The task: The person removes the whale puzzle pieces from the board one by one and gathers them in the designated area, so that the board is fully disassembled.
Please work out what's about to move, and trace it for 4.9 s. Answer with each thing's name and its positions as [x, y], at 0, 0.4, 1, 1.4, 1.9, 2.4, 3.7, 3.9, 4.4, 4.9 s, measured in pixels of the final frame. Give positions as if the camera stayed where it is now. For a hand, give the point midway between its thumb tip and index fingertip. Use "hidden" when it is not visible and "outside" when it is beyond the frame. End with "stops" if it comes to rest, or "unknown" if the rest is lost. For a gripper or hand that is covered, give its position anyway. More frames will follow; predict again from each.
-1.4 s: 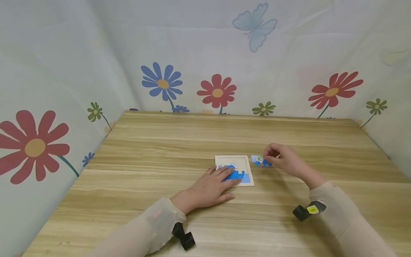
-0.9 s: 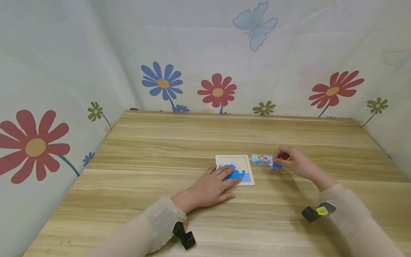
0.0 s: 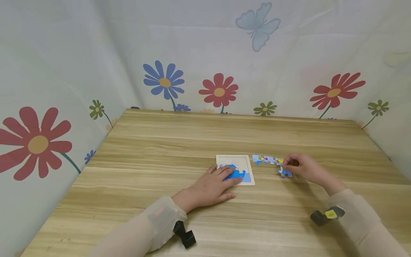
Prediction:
right hand: [277, 167] [276, 167] [277, 166] [273, 160] [257, 157] [241, 158] [230, 163] stops

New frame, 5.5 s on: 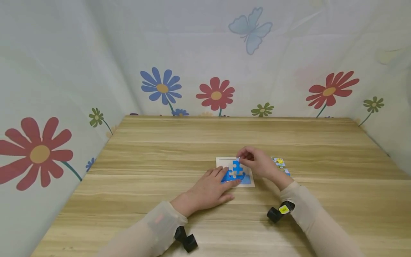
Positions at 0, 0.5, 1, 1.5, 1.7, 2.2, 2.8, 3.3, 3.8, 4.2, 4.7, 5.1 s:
blue whale body puzzle piece: [238, 166] [250, 161] [260, 164] [266, 170] [269, 173] stops
right hand: [234, 158] [246, 152] [257, 155] [262, 160] [263, 163] [265, 166] [265, 166] [265, 166] [258, 161] [250, 158] [237, 160] [230, 163]

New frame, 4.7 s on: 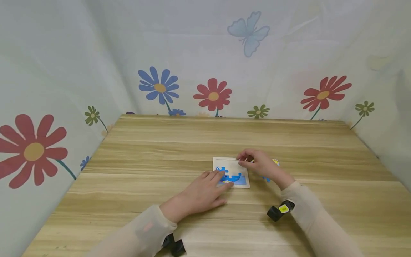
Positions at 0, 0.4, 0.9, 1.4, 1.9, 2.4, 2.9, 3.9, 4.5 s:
blue whale head puzzle piece: [222, 171] [222, 171] [220, 172] [221, 171] [221, 171] [222, 169] [227, 165] [242, 165] [249, 171]
right hand: [234, 161] [227, 163] [220, 167] [220, 168] [220, 166] [221, 164] [226, 160] [240, 160] [247, 165]

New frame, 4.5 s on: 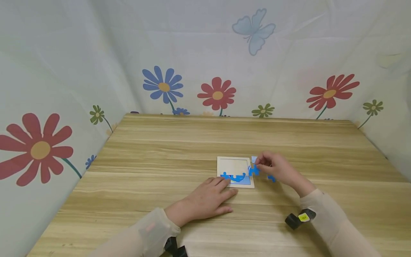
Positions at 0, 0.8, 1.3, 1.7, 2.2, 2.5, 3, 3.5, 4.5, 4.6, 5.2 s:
blue whale head puzzle piece: [254, 171] [258, 176] stops
left hand: [231, 197] [231, 197] [231, 197] [231, 197] [231, 197] [231, 197] [231, 197] [231, 197] [231, 188] stops
right hand: [252, 165] [255, 170] [256, 171] [256, 171] [255, 172] [255, 172] [256, 170] [256, 166] [245, 169] [244, 169] [242, 173]

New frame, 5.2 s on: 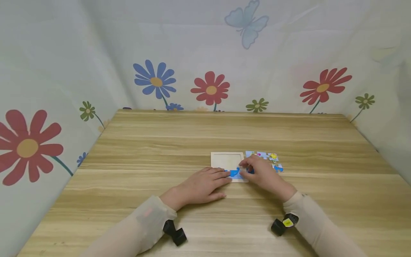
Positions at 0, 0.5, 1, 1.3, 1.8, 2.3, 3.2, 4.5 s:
light blue corner puzzle piece: [239, 174] [239, 174] [239, 174] [239, 174] [241, 172] [252, 168] [273, 172] [284, 180]
right hand: [235, 168] [235, 170] [235, 168] [235, 168] [238, 165] [248, 160] [268, 165] [277, 173]

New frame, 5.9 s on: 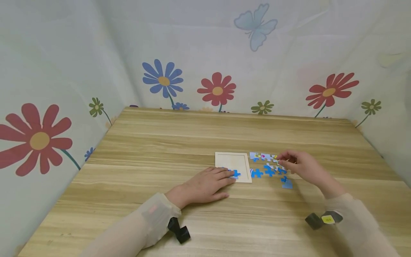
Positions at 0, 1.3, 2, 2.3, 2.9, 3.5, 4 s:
blue whale belly puzzle piece: [235, 175] [233, 175] [232, 175] [231, 174] [232, 175] [239, 173] [249, 170]
right hand: [272, 161] [232, 170] [229, 174] [229, 173] [230, 169] [237, 168] [247, 165]

